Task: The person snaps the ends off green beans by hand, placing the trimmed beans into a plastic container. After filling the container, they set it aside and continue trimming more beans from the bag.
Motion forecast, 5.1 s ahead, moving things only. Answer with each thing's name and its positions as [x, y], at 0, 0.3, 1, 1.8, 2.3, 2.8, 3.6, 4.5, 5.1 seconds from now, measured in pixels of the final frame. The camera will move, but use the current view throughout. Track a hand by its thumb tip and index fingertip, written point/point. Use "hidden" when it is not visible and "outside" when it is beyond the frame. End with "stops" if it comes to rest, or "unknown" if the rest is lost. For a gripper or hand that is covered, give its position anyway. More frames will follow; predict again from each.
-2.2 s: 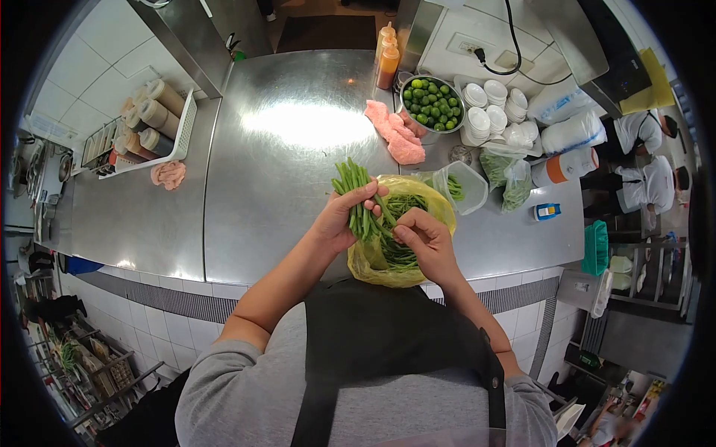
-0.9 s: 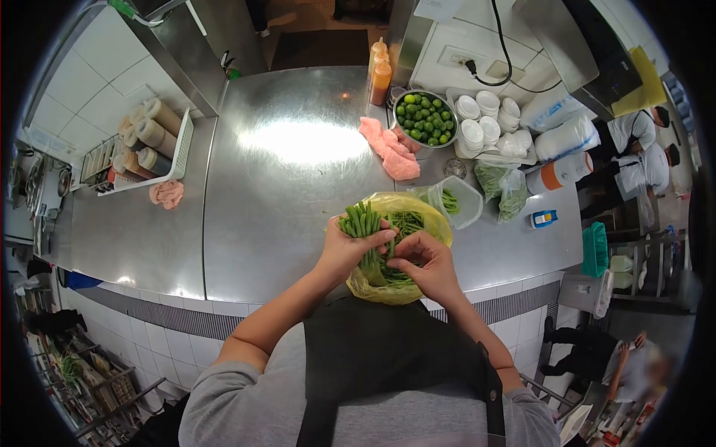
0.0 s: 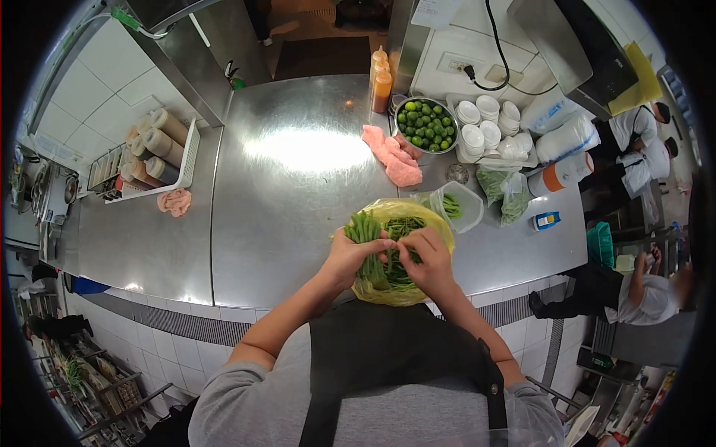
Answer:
large bunch of green beans: [367, 241] [356, 233] [356, 227] [365, 244] [365, 236] [366, 252] [382, 252] [357, 230] [376, 248]
left hand: [391, 244]/[387, 234] [376, 225]/[372, 217] [376, 222]/[372, 212] [386, 255]/[383, 244] [384, 238]/[383, 229] [376, 244]/[380, 232] [407, 261]/[405, 241] [378, 223]/[373, 211] [397, 256]/[392, 235]
right hand: [404, 246]/[405, 242] [397, 263]/[390, 256] [389, 280]/[388, 273] [400, 247]/[399, 250] [422, 245]/[421, 241] [413, 275]/[413, 273] [422, 231]/[424, 231] [417, 254]/[418, 260] [409, 247]/[407, 246]

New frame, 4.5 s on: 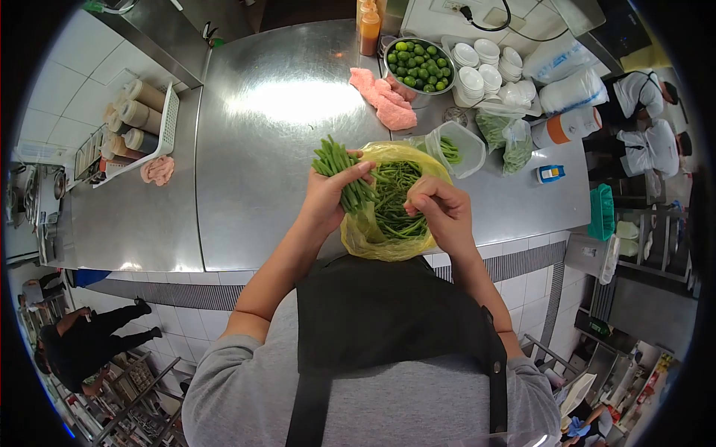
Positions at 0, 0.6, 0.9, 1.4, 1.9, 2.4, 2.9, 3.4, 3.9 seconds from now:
large bunch of green beans: [343, 175] [365, 194] [373, 196] [363, 200] [363, 199] [357, 196] [337, 183] [340, 184] [360, 202]
left hand: [366, 166]/[360, 154] [390, 203]/[383, 180] [397, 211]/[391, 188] [378, 222]/[379, 200] [383, 218]/[380, 197] [380, 213]/[373, 194] [364, 182]/[356, 170] [365, 178]/[354, 166] [380, 208]/[380, 186]
right hand: [412, 199]/[413, 207] [403, 193]/[401, 192] [401, 186]/[400, 184] [389, 201]/[393, 201] [391, 195]/[393, 194] [393, 186]/[395, 188] [391, 191]/[390, 198] [389, 186]/[392, 191] [403, 182]/[383, 181]

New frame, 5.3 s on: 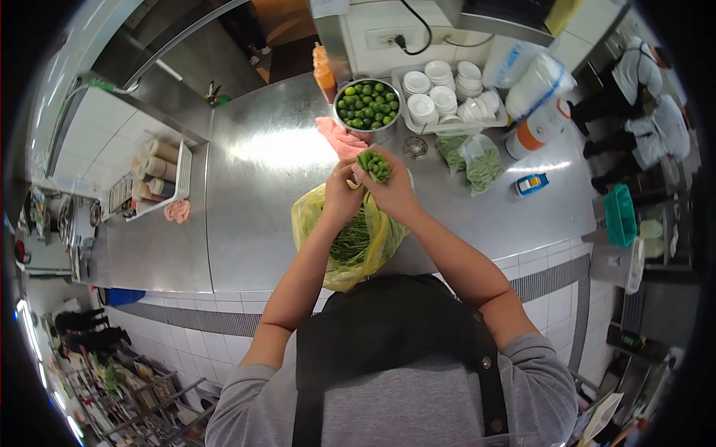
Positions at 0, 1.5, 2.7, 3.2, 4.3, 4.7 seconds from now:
clear plastic bag of trimmed beans: hidden [402, 181] [405, 145] [392, 165] [440, 150] [440, 150]
left hand: [367, 181]/[367, 164] [375, 171]/[389, 147] [380, 120]/[394, 105] [370, 136]/[377, 116] [357, 154]/[360, 144] [337, 207]/[339, 199]
right hand: [357, 168]/[362, 162] [389, 181]/[380, 172] [434, 148]/[438, 142] [408, 175]/[409, 171] [564, 73]/[565, 66] [572, 64]/[572, 61]

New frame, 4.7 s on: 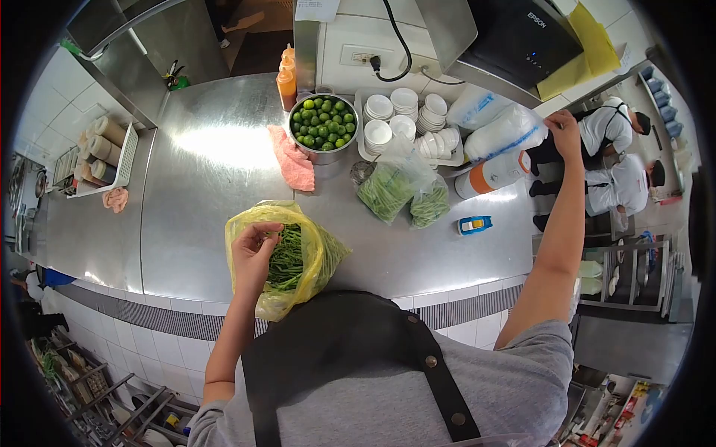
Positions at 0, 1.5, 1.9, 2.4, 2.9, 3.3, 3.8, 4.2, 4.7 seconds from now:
yellow plastic bag of green beans: [285, 258] [285, 258] [274, 254] [276, 250] [256, 245] [246, 242] [235, 250] stops
left hand: [275, 234]/[278, 225] [256, 260]/[258, 250] [232, 254]/[226, 248] [240, 257]/[234, 218] [213, 243]/[213, 205] [211, 239]/[204, 198] [226, 241]/[226, 232] [219, 227]/[222, 209] [241, 245]/[245, 236]
right hand: [547, 121]/[548, 118] [305, 207]/[300, 198] [248, 255]/[243, 244] [256, 262]/[252, 229] [268, 261]/[266, 232] [265, 242]/[270, 210] [263, 246]/[265, 240] [256, 251]/[257, 245] [251, 244]/[256, 240]

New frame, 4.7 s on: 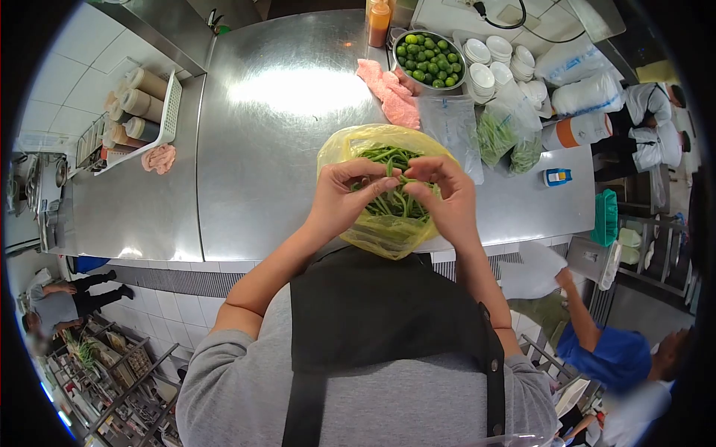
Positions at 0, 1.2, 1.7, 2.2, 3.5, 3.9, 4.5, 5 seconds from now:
small bunch of green beans: [390, 177] [340, 155] [332, 138] [361, 174] [350, 158] [340, 148] [350, 150] [364, 156]
left hand: [393, 183]/[397, 174] [327, 137]/[332, 130] [316, 129]/[323, 123] [366, 175]/[367, 162] [370, 146]/[379, 145] [365, 136]/[370, 134] [351, 128]/[365, 131] [366, 132]/[383, 134]
right hand: [405, 183]/[409, 178] [361, 209]/[363, 187] [405, 180]/[403, 171] [376, 179]/[378, 168] [400, 178]/[398, 178] [384, 201]/[386, 196] [383, 184]/[384, 176] [392, 196]/[391, 193]

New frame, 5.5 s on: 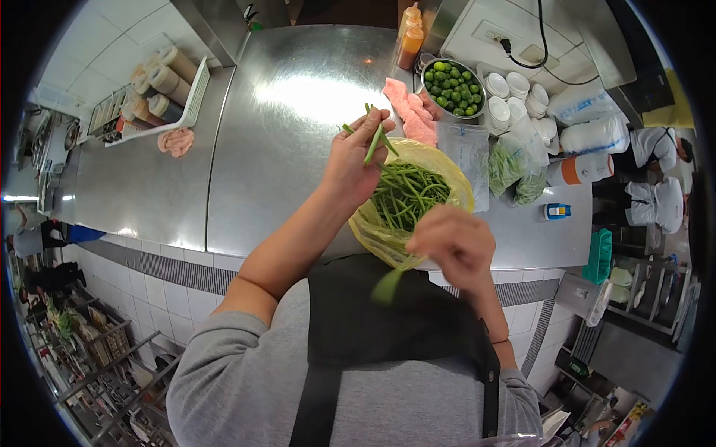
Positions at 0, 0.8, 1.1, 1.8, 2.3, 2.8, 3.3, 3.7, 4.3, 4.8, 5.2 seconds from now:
small bunch of green beans: [371, 137] [415, 204] [391, 179] [369, 171] [358, 178] [392, 200] [388, 193] [366, 166] [367, 166] [372, 179] [389, 189]
left hand: [377, 113]/[391, 116] [447, 212]/[437, 204] [425, 199]/[419, 197] [403, 174]/[399, 171] [368, 160]/[383, 155] [414, 216]/[407, 211] [407, 201]/[404, 197] [379, 143]/[394, 145] [381, 153]/[394, 163] [379, 160]/[388, 172] [416, 201]/[412, 202]
right hand: [418, 244]/[419, 244] [422, 197]/[421, 195] [423, 205]/[424, 198] [393, 231]/[403, 227] [398, 221]/[404, 214] [422, 213]/[421, 206] [440, 214]/[439, 209] [398, 222]/[401, 197] [416, 183]/[421, 185] [414, 190]/[418, 182] [426, 187]/[429, 183]

